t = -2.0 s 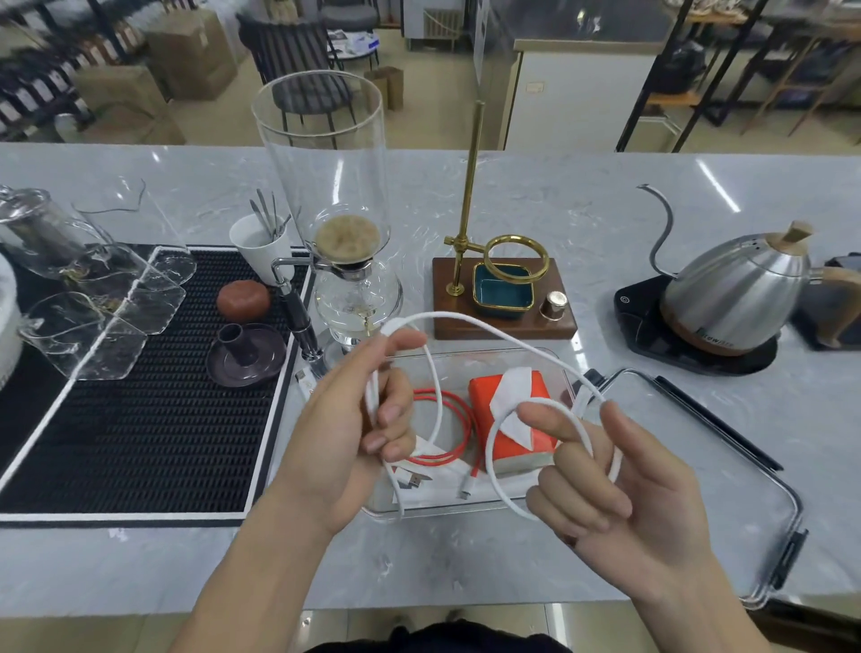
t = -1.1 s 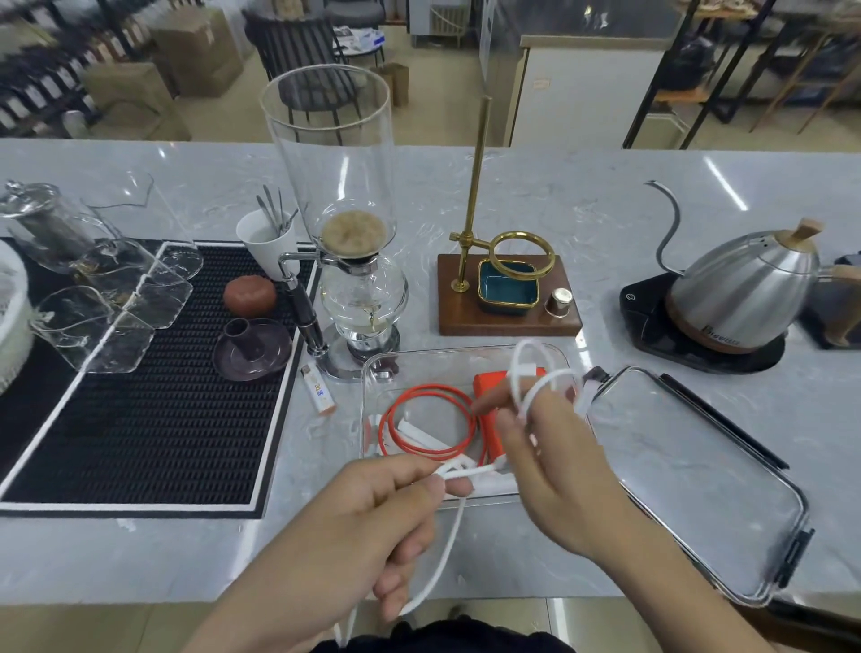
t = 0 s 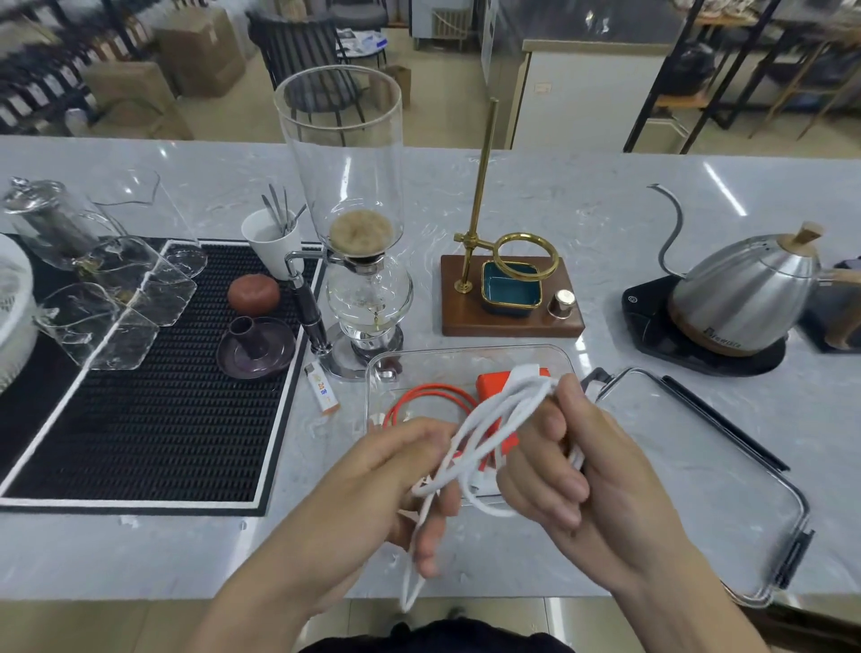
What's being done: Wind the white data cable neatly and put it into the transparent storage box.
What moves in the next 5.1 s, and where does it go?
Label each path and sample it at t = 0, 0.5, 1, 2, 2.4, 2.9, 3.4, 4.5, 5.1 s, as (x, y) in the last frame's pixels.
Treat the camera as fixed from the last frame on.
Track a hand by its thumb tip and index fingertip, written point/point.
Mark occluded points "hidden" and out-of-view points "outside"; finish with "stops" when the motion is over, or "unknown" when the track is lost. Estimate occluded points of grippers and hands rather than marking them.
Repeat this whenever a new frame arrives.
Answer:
white data cable: (487, 444) (492, 448) (492, 442) (449, 451) (454, 462) (439, 439) (399, 431) (426, 392) (413, 443)
left hand: (461, 441)/(482, 467) (443, 421)/(467, 434) (462, 404)/(496, 436) (412, 364)/(473, 394) (435, 371)/(497, 416) (411, 345)/(490, 350) (368, 327)/(465, 343) (456, 375)/(497, 409) (425, 388)/(433, 426)
right hand: (561, 377)/(549, 438) (539, 365)/(528, 426) (530, 364)/(517, 418) (491, 399)/(470, 418) (483, 407)/(456, 413) (509, 414)/(414, 425) (535, 514)/(557, 547) (441, 475)/(431, 405) (490, 456)/(476, 429)

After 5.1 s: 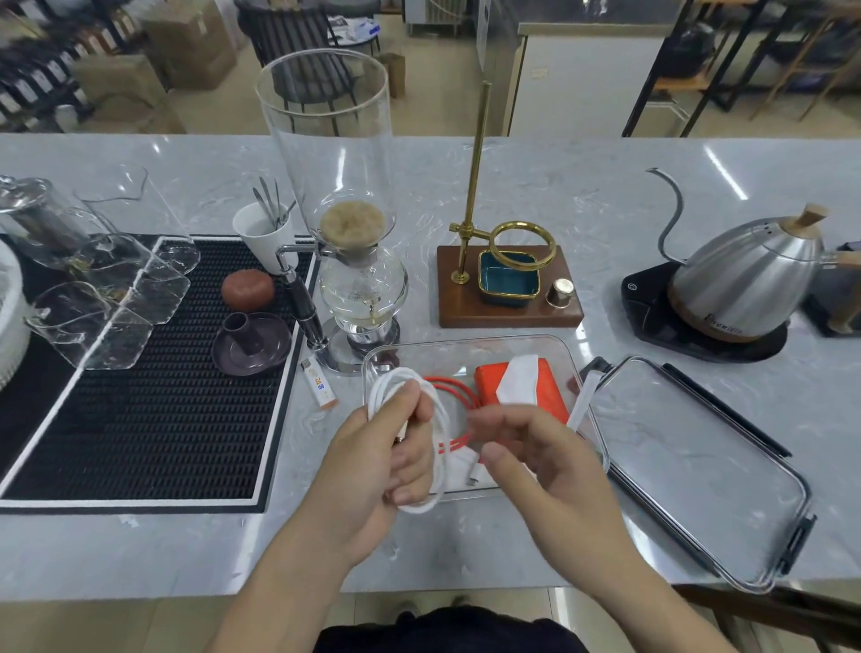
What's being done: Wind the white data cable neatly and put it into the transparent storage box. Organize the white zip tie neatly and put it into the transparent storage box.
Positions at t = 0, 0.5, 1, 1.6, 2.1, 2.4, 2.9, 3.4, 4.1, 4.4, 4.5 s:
white data cable: (408, 438) (425, 416) (435, 391) (434, 419) (433, 400) (438, 400) (436, 398) (435, 395) (434, 386) (438, 394) (440, 391)
left hand: (419, 382)/(427, 420) (421, 366)/(427, 391) (422, 374)/(404, 379) (405, 376)/(411, 373) (428, 433)/(428, 414) (421, 426)/(421, 413) (429, 430)/(424, 415) (422, 417)/(422, 415) (450, 423)/(409, 427) (431, 412)/(416, 418) (427, 411)/(409, 422)
right hand: (486, 450)/(472, 423) (459, 388)/(446, 376) (460, 369)/(451, 363) (454, 381)/(446, 378) (457, 385)/(448, 365) (465, 389)/(450, 389) (508, 437)/(481, 444) (495, 439)/(469, 443) (449, 416)/(454, 418) (465, 421)/(448, 429) (474, 445)/(459, 444)

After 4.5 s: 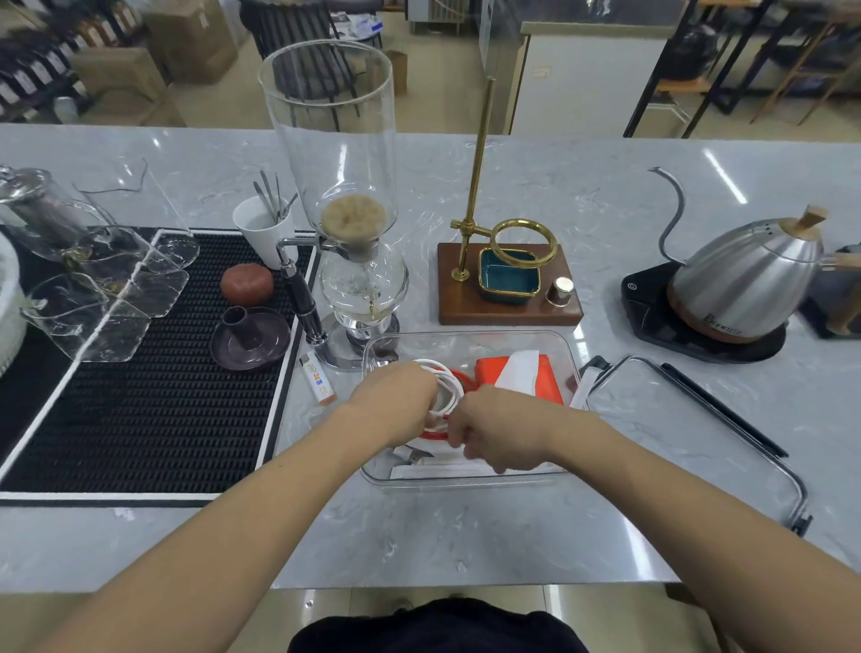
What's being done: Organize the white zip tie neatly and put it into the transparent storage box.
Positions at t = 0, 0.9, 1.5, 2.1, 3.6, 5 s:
bundle of white zip ties: (451, 464) (417, 463) (424, 463) (432, 461) (551, 413) (448, 375)
left hand: (426, 408)/(408, 418) (421, 398)/(413, 407) (419, 402)/(403, 409) (426, 414)/(406, 410) (456, 428)/(435, 416) (484, 412)/(463, 371)
right hand: (473, 442)/(458, 441) (439, 470)/(473, 463) (438, 474)/(475, 472) (467, 471)/(488, 470) (510, 436)/(493, 449) (434, 415)/(412, 421)

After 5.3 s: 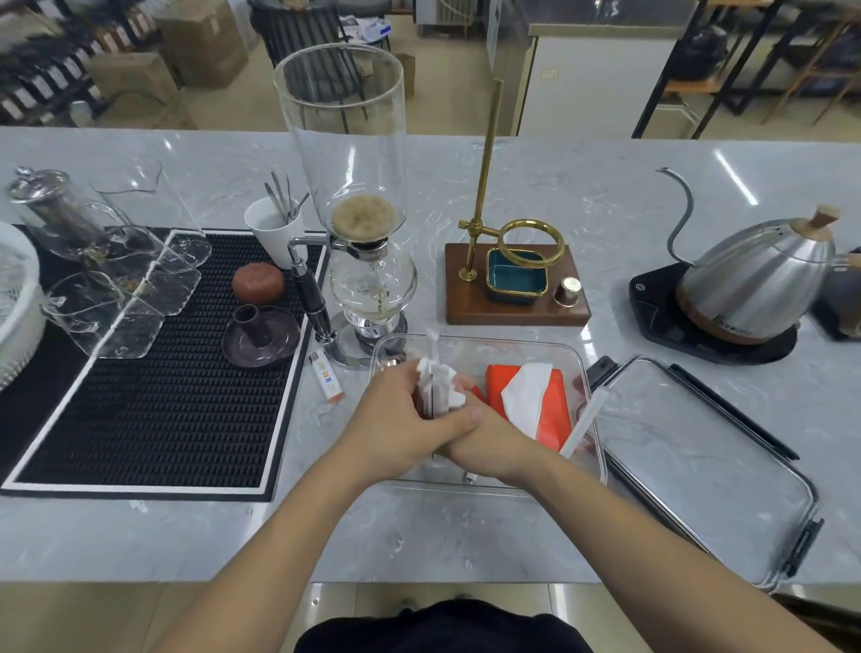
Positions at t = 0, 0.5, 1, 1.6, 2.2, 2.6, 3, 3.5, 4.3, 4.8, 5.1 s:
bundle of white zip ties: (437, 388) (433, 396) (431, 412) (423, 389) (436, 396) (460, 420) (443, 389) (409, 372) (455, 411) (487, 425) (497, 456)
single white zip tie: (583, 423) (583, 423) (583, 423) (583, 423) (583, 423) (583, 423) (583, 423) (558, 466) (517, 416) hidden hidden
left hand: (475, 414)/(466, 392) (463, 402)/(471, 392) (458, 414)/(474, 400) (446, 365)/(476, 390) (439, 359)/(449, 370) (452, 400)/(455, 402) (414, 381)/(417, 376) (378, 370)/(384, 360) (436, 387)/(456, 396) (461, 419)/(463, 412) (478, 443)/(480, 443)
right hand: (416, 427)/(399, 414) (422, 429)/(397, 421) (420, 450)/(404, 424) (417, 444)/(430, 439) (475, 437)/(474, 443) (510, 434)/(496, 432) (565, 417)/(553, 375) (628, 453)/(602, 454) (503, 399)/(496, 405) (546, 405)/(534, 392) (610, 435)/(598, 428)

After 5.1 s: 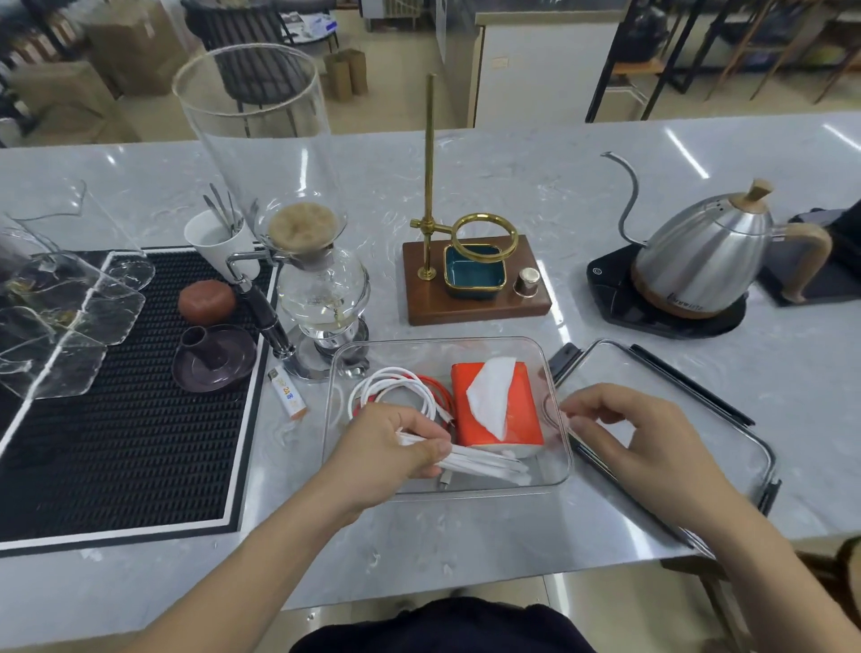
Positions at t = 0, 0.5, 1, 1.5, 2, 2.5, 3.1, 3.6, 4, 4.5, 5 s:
bundle of white zip ties: (464, 459) (486, 466) (488, 472) stops
left hand: (445, 447)/(447, 447) (468, 449)/(466, 452) (470, 477)/(463, 464) (468, 483)/(461, 476) (473, 483)/(456, 478) (457, 482)/(456, 478) (460, 465)/(458, 464) (435, 483)/(428, 493) (449, 488)/(435, 501) (445, 490)/(429, 504) (559, 436)/(563, 439)
right hand: (573, 425)/(560, 420) (559, 430)/(559, 427) (552, 431)/(548, 424) (557, 434)/(550, 424) (557, 434)/(550, 425) (556, 434)/(549, 425) (557, 434)/(548, 427) (562, 445)/(553, 427) (572, 443)/(556, 425) (569, 441)/(555, 425) (704, 460)/(694, 450)

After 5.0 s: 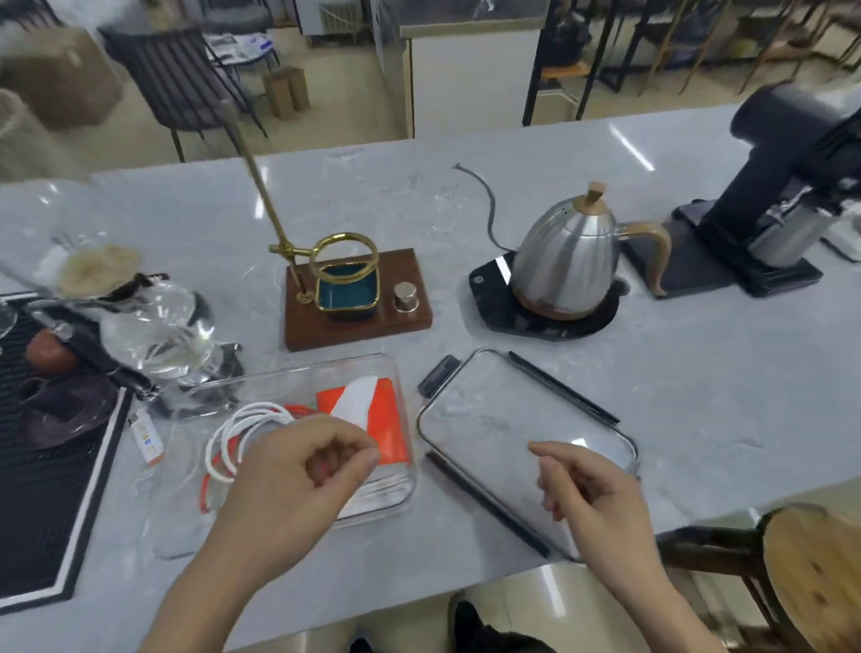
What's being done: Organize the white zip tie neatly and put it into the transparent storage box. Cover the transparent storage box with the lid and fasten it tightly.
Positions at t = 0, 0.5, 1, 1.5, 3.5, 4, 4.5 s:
left hand: (377, 461)/(373, 465) (487, 368)/(467, 364) (459, 370)/(452, 359) (464, 369)/(459, 362) unknown
right hand: (543, 466)/(529, 458) (666, 467)/(678, 470) (625, 472)/(648, 488) (649, 486)/(664, 497) unknown

